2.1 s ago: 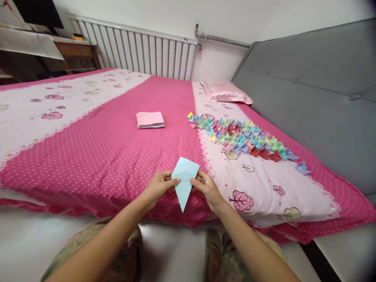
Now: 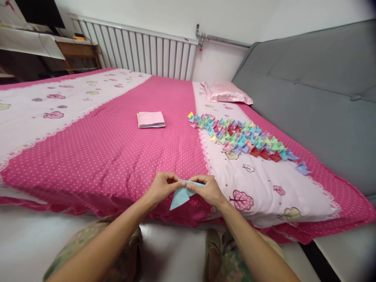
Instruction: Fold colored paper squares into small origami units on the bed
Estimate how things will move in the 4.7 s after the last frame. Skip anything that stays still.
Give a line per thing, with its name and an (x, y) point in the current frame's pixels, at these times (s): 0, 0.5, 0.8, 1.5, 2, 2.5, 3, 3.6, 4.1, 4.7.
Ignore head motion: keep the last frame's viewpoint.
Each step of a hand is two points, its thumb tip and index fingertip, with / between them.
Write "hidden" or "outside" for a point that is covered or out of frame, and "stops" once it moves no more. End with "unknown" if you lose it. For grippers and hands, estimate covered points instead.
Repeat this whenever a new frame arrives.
light blue origami paper: (183, 194) (184, 187) (184, 184) (189, 173) (189, 179) (192, 182) (192, 182) (193, 185) (198, 180) (190, 181)
left hand: (186, 183)/(183, 186) (185, 180)/(181, 184) (183, 176)/(179, 181) (182, 171)/(180, 174) (184, 175)/(184, 181) (187, 179)/(185, 184) (186, 178)/(185, 183) (188, 178)/(187, 177) (201, 193)/(201, 174) (185, 179)/(189, 171)
right hand: (188, 185)/(187, 186) (193, 179)/(191, 179) (199, 174)/(197, 175) (187, 180)/(188, 170) (194, 175)/(192, 172) (199, 170)/(196, 172) (197, 173)/(195, 170) (189, 183)/(185, 173) (194, 178)/(192, 169) (199, 183)/(187, 169)

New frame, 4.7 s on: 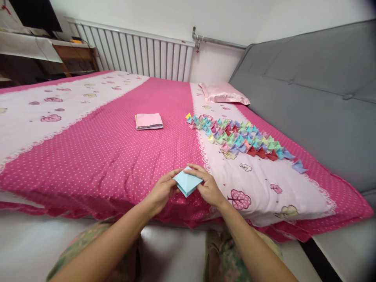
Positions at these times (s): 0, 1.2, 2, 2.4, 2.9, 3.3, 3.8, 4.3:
left hand: (183, 180)/(187, 172) (185, 178)/(190, 184) (185, 179)/(188, 185) (181, 175)/(183, 182) (179, 175)/(181, 181) (179, 175)/(182, 181) (182, 176)/(188, 185) (187, 181)/(188, 186)
right hand: (197, 183)/(185, 170) (190, 179)/(188, 168) (193, 176)/(190, 171) (196, 182)/(189, 174) (193, 187)/(187, 177) (192, 183)/(186, 177) (188, 180)/(192, 181) (190, 177)/(195, 170)

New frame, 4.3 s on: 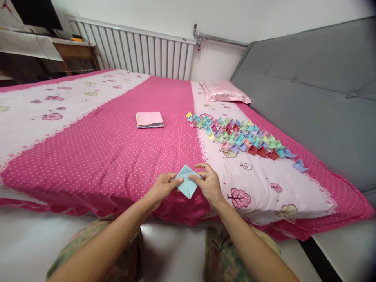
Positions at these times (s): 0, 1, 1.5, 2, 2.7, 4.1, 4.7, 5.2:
light blue origami paper: (187, 181) (181, 186) (182, 169) (184, 172) (188, 176) (185, 177) (182, 187) (184, 185)
left hand: (187, 179)/(188, 184) (180, 172)/(179, 184) (183, 177)/(185, 175) (179, 176)/(179, 179) (175, 176)/(182, 173) (182, 176)/(179, 164) (184, 177)/(183, 186) (183, 175)/(184, 184)
right hand: (190, 175)/(195, 168) (190, 177)/(191, 182) (191, 174)/(193, 174) (190, 179)/(192, 171) (196, 174)/(194, 170) (191, 176)/(196, 166) (186, 181)/(187, 182) (191, 175)/(187, 175)

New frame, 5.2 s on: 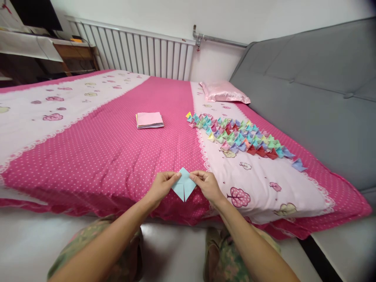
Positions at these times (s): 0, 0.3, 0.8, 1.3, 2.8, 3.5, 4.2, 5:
light blue origami paper: (184, 184) (189, 178) (185, 184) (180, 180) (183, 170) (190, 176) (187, 175) (182, 169)
left hand: (184, 174)/(184, 183) (182, 173)/(183, 183) (183, 175)/(183, 182) (180, 173)/(180, 176) (176, 179)/(180, 177) (183, 188)/(192, 184) (183, 186)/(192, 183) (185, 177)/(186, 178)
right hand: (191, 175)/(187, 175) (197, 171)/(193, 171) (192, 176)/(189, 176) (194, 174)/(188, 165) (199, 168)/(195, 172) (197, 173)/(193, 181) (192, 179)/(192, 182) (188, 178)/(187, 176)

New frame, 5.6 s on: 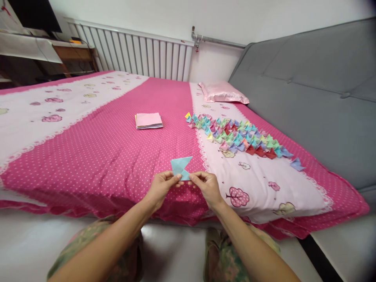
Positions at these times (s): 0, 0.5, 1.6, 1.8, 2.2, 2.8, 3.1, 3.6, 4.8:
light blue origami paper: (181, 168) (184, 173) (186, 179) (187, 181) (187, 183) (187, 185) (188, 185) (192, 187) (186, 186)
left hand: (183, 175)/(184, 177) (186, 180)/(185, 179) (185, 182)/(180, 180) (184, 181)/(179, 181) (185, 181)/(183, 175) (181, 177)/(181, 185) (186, 180)/(185, 184) (191, 188)/(188, 197) (184, 176)/(183, 187)
right hand: (191, 176)/(189, 178) (190, 176)/(196, 171) (187, 180)/(185, 174) (187, 180)/(184, 176) (188, 179)/(186, 180) (187, 180)/(185, 181) (188, 179)/(186, 180) (189, 177)/(189, 180) (195, 170)/(191, 171)

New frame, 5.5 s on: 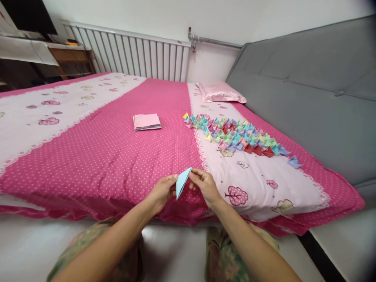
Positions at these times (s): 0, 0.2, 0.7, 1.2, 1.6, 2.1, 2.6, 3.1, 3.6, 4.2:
light blue origami paper: (182, 182) (183, 182) (187, 188) (189, 183) (189, 178) (187, 182) (180, 176) (186, 181) (189, 182) (189, 181)
left hand: (182, 175)/(183, 182) (181, 175)/(183, 182) (184, 179)/(188, 186) (192, 191)/(183, 172) (183, 184)/(175, 174) (190, 182)/(193, 183) (177, 178)/(181, 175) (191, 187)/(193, 181) (192, 189)/(190, 191) (193, 188)/(190, 190)
right hand: (190, 175)/(187, 173) (189, 175)/(186, 173) (185, 185)/(180, 176) (194, 182)/(185, 174) (195, 176)/(189, 170) (192, 181)/(182, 169) (187, 183)/(178, 173) (188, 178)/(188, 169) (191, 175)/(191, 177) (191, 173)/(192, 177)

